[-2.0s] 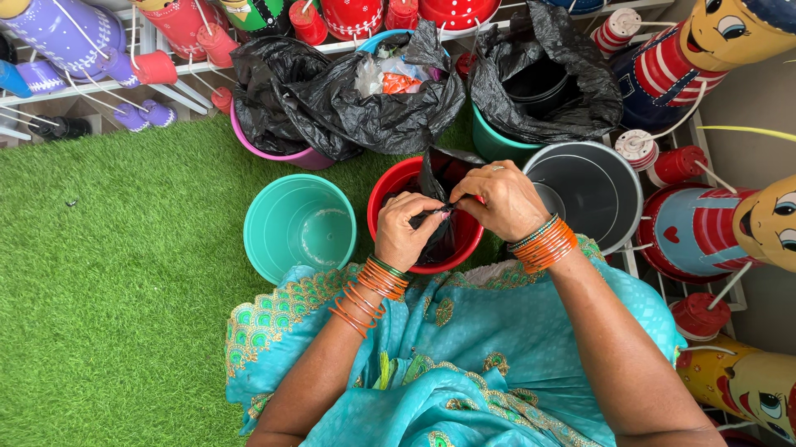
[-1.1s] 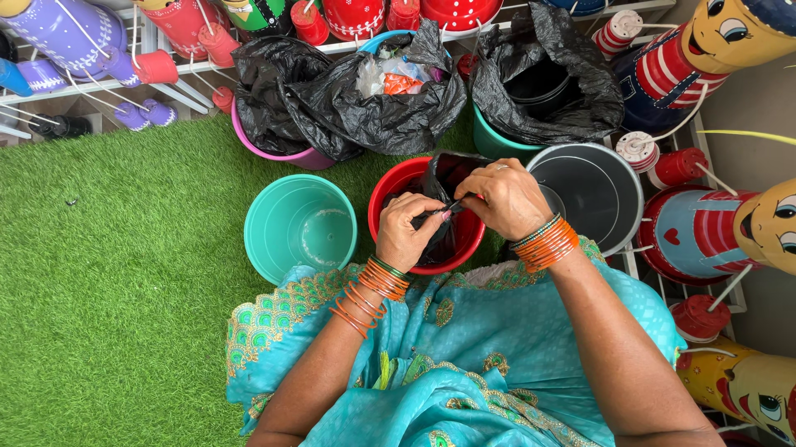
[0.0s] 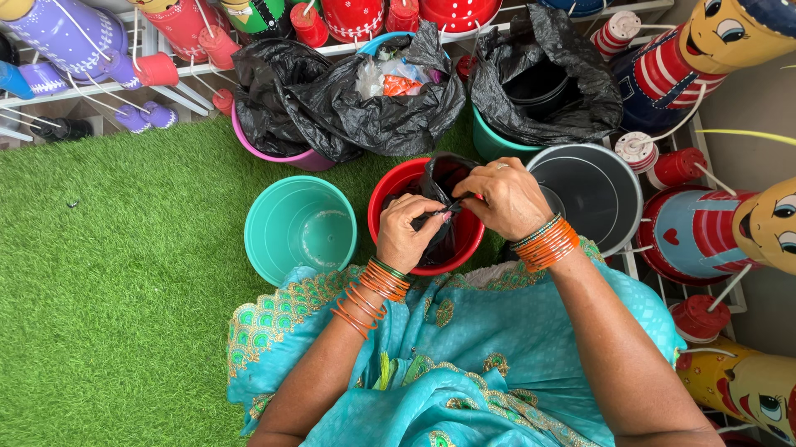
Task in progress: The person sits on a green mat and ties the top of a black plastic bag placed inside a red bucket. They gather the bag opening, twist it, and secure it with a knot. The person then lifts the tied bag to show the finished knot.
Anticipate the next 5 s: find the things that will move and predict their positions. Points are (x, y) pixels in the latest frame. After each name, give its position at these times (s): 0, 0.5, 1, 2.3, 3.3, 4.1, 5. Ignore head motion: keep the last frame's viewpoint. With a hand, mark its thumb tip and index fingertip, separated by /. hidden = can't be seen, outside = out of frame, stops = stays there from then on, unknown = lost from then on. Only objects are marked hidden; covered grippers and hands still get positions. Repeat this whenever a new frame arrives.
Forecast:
black plastic bag: (444, 201) (439, 206) (439, 207) (442, 206) (435, 192) (427, 213) (436, 230)
left hand: (446, 215)/(440, 211) (445, 215)/(442, 209) (448, 215)/(444, 210) (447, 214)/(443, 210) (440, 201)/(435, 201) (392, 213)/(380, 207) (430, 229)/(407, 219)
right hand: (466, 204)/(460, 194) (455, 208)/(453, 202) (454, 209)/(453, 201) (468, 206)/(461, 198) (440, 218)/(443, 193) (452, 196)/(450, 198) (443, 214)/(436, 211)

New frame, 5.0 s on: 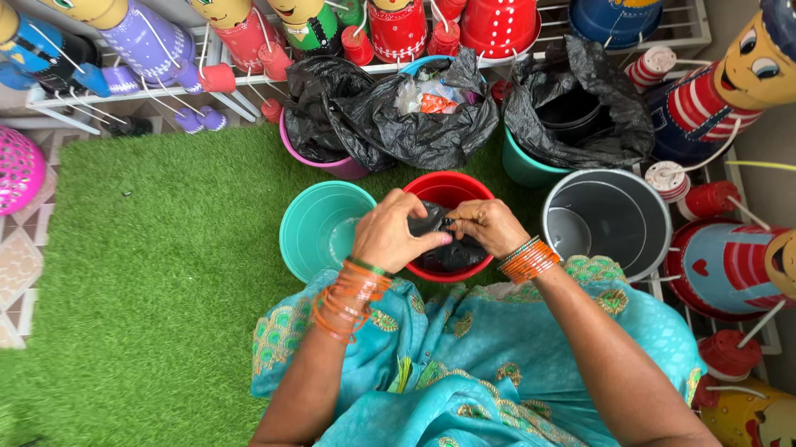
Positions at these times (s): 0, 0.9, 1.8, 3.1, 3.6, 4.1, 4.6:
black plastic bag: (445, 238) (445, 221) (448, 228) stops
left hand: (439, 236)/(418, 225) (439, 210)/(441, 197) (449, 220)/(446, 204) (443, 214)/(435, 205) (432, 212)/(433, 202) (437, 211)/(441, 200) (440, 209)/(426, 203)

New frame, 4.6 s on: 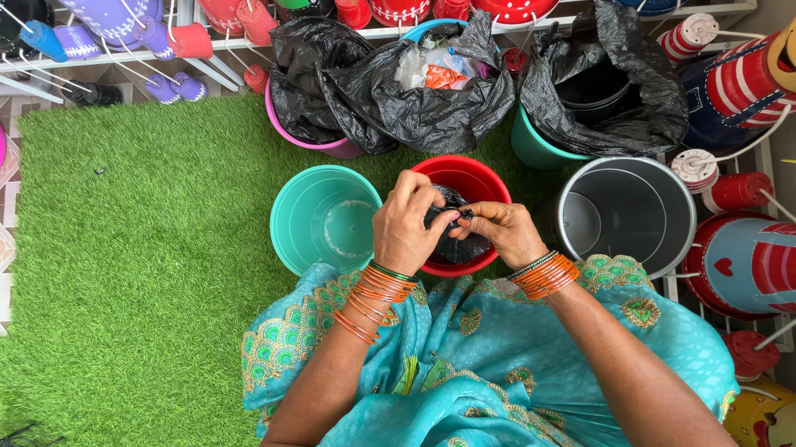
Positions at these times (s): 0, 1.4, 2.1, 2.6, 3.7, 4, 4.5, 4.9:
black plastic bag: (455, 232) (451, 215) (459, 226) (466, 210) (476, 220) stops
red bucket: (451, 216) (451, 216) (448, 217) (470, 215) (463, 232) (463, 232) (463, 232) (458, 223)
left hand: (453, 212)/(437, 206) (450, 205)/(446, 200) (457, 212)/(456, 204) (464, 219)/(464, 212) (470, 226)/(469, 220) (469, 226)/(469, 221) (465, 220)/(468, 213) (468, 227)/(470, 222)
right hand: (468, 219)/(456, 214) (505, 185)/(450, 195) (477, 267)/(483, 269) (449, 288)/(458, 273) (523, 218)/(522, 209) (506, 214)/(485, 191) (552, 209)/(550, 198) (449, 282)/(459, 276)

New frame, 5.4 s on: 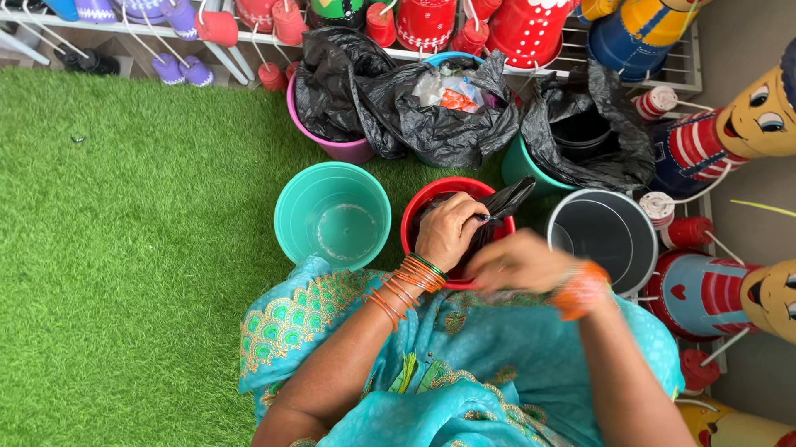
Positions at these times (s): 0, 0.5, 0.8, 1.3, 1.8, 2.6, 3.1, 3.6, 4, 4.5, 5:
right hand: (484, 282)/(478, 274) (515, 214)/(504, 203) (509, 214)/(508, 206) (506, 214)/(507, 204) (492, 220)/(505, 205) (495, 223)/(501, 210) (503, 220)/(500, 210) (498, 221)/(500, 204) (495, 221)/(498, 210) (518, 204)/(522, 198) (521, 208)/(515, 206)

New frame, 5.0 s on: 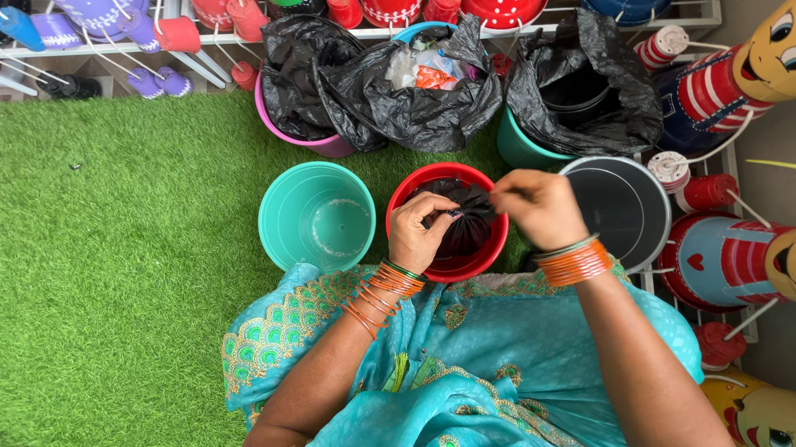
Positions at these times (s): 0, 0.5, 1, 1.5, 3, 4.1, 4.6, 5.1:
right hand: (500, 198)/(495, 196) (493, 194)/(490, 187) (491, 209)/(490, 198) (483, 213)/(477, 197) (475, 213)/(473, 202) (470, 212)/(475, 201) (488, 211)/(483, 198) (474, 215)/(473, 206)

